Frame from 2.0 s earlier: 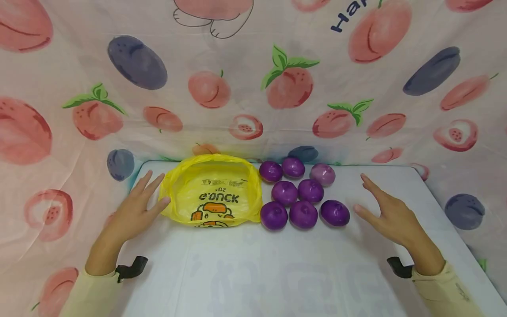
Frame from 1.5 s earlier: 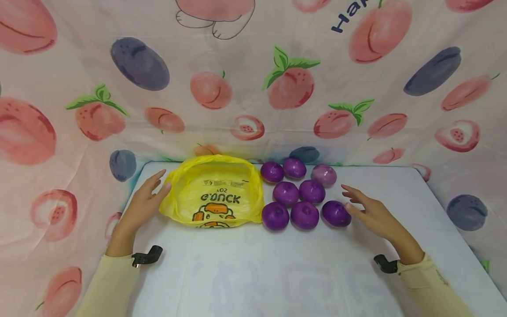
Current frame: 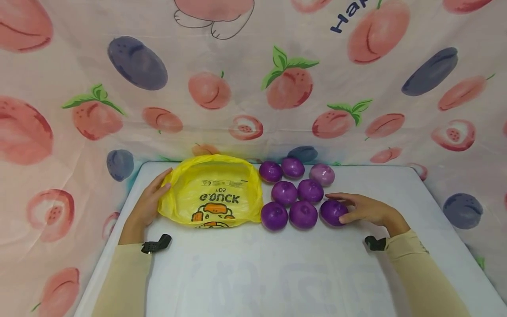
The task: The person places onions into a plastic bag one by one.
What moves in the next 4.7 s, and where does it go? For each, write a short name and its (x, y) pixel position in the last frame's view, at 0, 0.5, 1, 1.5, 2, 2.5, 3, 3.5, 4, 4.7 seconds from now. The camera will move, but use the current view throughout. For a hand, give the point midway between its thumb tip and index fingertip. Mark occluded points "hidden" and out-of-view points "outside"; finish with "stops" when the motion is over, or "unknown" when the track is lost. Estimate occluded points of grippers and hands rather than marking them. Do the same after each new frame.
dark purple onion: (334, 213) (334, 212) (333, 211) (335, 209) (332, 204) (320, 201) (304, 195) (283, 188) (260, 183) (234, 183)
right hand: (333, 207) (334, 209) (334, 207) (336, 205) (333, 200) (321, 197) (304, 190) (284, 184) (260, 178) (234, 178)

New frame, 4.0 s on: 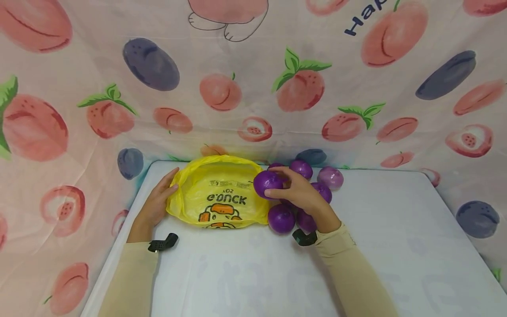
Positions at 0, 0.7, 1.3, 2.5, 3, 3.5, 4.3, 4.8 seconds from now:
dark purple onion: (269, 185) (242, 184) (224, 186) (208, 182) (207, 180) stops
right hand: (268, 180) (242, 179) (224, 182) (207, 177) (207, 176) (206, 175) stops

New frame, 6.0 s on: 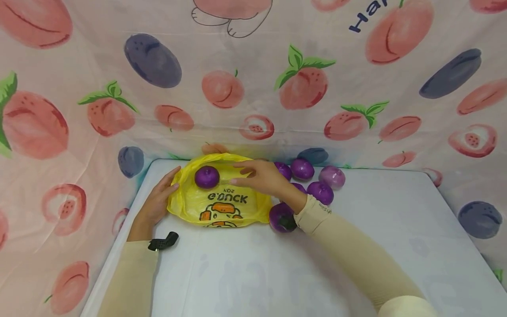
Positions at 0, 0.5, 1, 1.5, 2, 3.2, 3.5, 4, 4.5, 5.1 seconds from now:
right hand: (234, 174) (255, 176) (278, 174) (298, 175) (312, 177) (337, 171) stops

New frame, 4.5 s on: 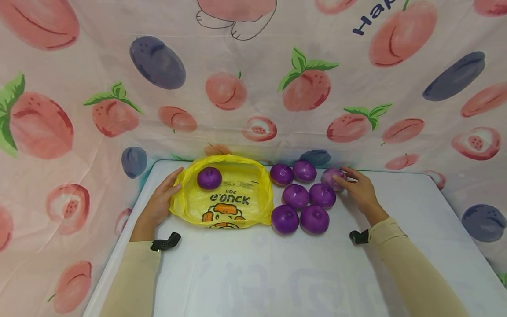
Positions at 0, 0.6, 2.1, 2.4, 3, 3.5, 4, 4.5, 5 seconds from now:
pale purple onion: (334, 180) (334, 180) (335, 177) (334, 177) (331, 172) (316, 170) (296, 171) (273, 172) (252, 176)
right hand: (339, 172) (338, 173) (339, 171) (339, 170) (336, 166) (320, 165) (299, 165) (276, 166) (253, 170)

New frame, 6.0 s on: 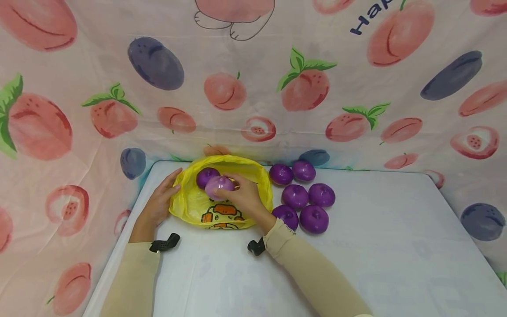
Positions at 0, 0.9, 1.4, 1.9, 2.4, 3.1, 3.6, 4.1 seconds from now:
pale purple onion: (219, 188) (211, 193) (208, 192) (205, 192) stops
right hand: (220, 182) (211, 186) (209, 186) (205, 185) stops

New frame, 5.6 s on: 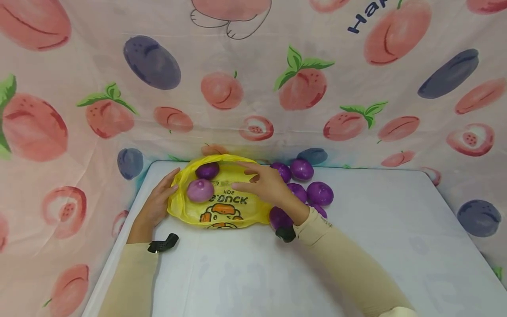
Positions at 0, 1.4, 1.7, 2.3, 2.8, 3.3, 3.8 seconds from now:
right hand: (236, 174) (311, 174) (317, 176) (322, 180) (322, 184) stops

